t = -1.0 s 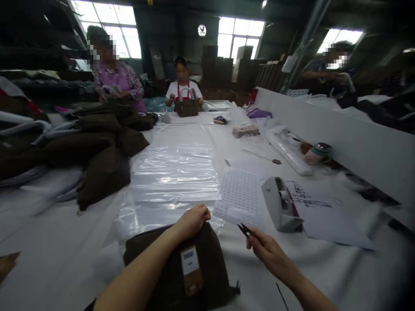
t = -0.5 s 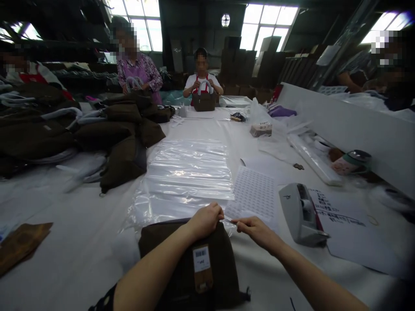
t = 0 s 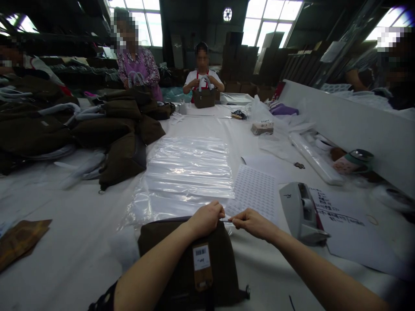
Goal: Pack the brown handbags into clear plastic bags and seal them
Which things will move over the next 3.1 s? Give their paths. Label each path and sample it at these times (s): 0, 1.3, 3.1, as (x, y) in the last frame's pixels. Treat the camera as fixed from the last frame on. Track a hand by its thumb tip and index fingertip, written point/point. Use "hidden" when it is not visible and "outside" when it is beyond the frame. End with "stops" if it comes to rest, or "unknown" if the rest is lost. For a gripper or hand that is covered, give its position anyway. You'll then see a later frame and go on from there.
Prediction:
brown handbag with hang tag: (191, 263) (188, 280) (178, 277)
left hand: (222, 214)/(222, 218) (97, 288)/(99, 273) outside
right hand: (233, 221)/(245, 231) (225, 258)/(226, 232) (162, 274)/(155, 251)

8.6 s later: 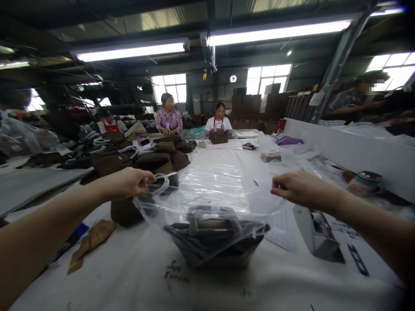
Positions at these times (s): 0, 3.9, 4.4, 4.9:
brown handbag with hang tag: (215, 239) (213, 231) (216, 232) (219, 233)
left hand: (149, 187)/(155, 183) (142, 185)/(150, 176) (110, 179)/(113, 161) (166, 188)/(169, 192)

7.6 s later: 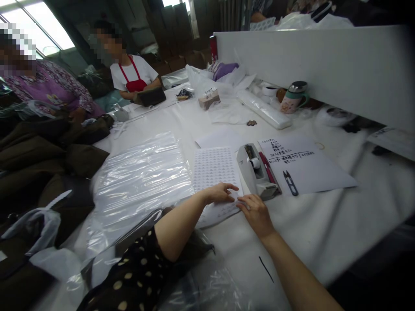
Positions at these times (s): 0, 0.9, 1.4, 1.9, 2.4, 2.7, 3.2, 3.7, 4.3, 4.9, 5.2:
left hand: (236, 201)/(238, 190) (247, 204)/(243, 204) (241, 205)/(239, 196) (241, 210)/(242, 195) (241, 209)/(240, 197) (240, 210)/(240, 198) (238, 211)/(239, 199) (240, 213)/(241, 200) (237, 207)/(251, 196) (239, 222)/(236, 216) (236, 219)/(237, 221)
right hand: (238, 202)/(237, 200) (241, 208)/(244, 206) (240, 208)/(242, 207) (239, 210)/(241, 214) (238, 211)/(240, 213) (238, 211)/(242, 216) (238, 215)/(241, 220) (240, 215)/(242, 221) (238, 214)/(237, 213) (240, 217)/(239, 222) (238, 219)/(237, 220)

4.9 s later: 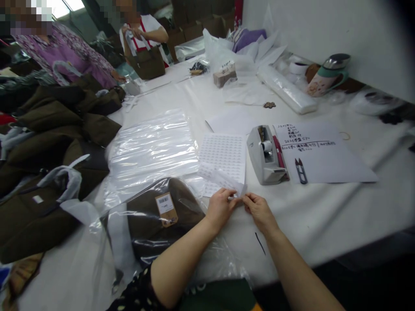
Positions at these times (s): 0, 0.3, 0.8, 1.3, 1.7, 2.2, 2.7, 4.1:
clear plastic bag: (165, 238) (165, 238) (165, 238) (165, 238) (165, 238) (165, 238) (171, 240) (183, 237)
white sheet of small stickers: (222, 164) (223, 163) (222, 164) (222, 165) (219, 172) stops
small white sticker: hidden hidden hidden hidden (210, 210) (171, 249) (71, 250) hidden
left hand: (239, 200)/(237, 194) (238, 196)/(238, 198) (236, 196)/(240, 194) (232, 192)/(235, 193) (207, 218)/(210, 210) (165, 267)/(165, 253) (102, 263)/(94, 246) (108, 255)/(107, 238)
right hand: (241, 195)/(240, 200) (239, 196)/(238, 198) (239, 196)/(241, 202) (242, 196)/(242, 197) (214, 217)/(212, 213) (174, 241)/(179, 239) (66, 252)/(87, 247) (101, 234)/(107, 225)

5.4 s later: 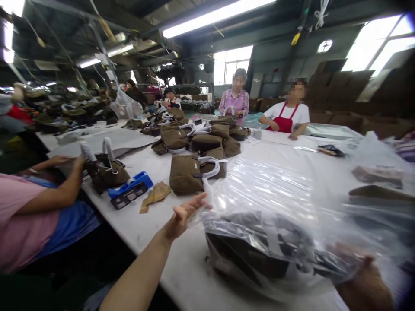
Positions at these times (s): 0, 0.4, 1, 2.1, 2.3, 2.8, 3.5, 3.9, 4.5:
brown handbag with hang tag: (263, 251) (269, 256) (258, 250) (263, 241) (268, 242) (283, 255) (273, 240) (270, 244) (270, 254)
clear plastic bag: (272, 239) (276, 244) (267, 242) (255, 261) (263, 266) (271, 275) (259, 258) (259, 265) (272, 283)
piece of clear tape: hidden hidden hidden hidden hidden hidden outside outside (259, 225)
left hand: (172, 209)/(204, 194) (200, 210)/(209, 212) (203, 186)/(206, 188) (207, 271)/(209, 275) (234, 246)/(234, 248) (255, 253)/(255, 247) (259, 251)/(250, 235) (258, 251)/(246, 234) (251, 254)/(245, 241)

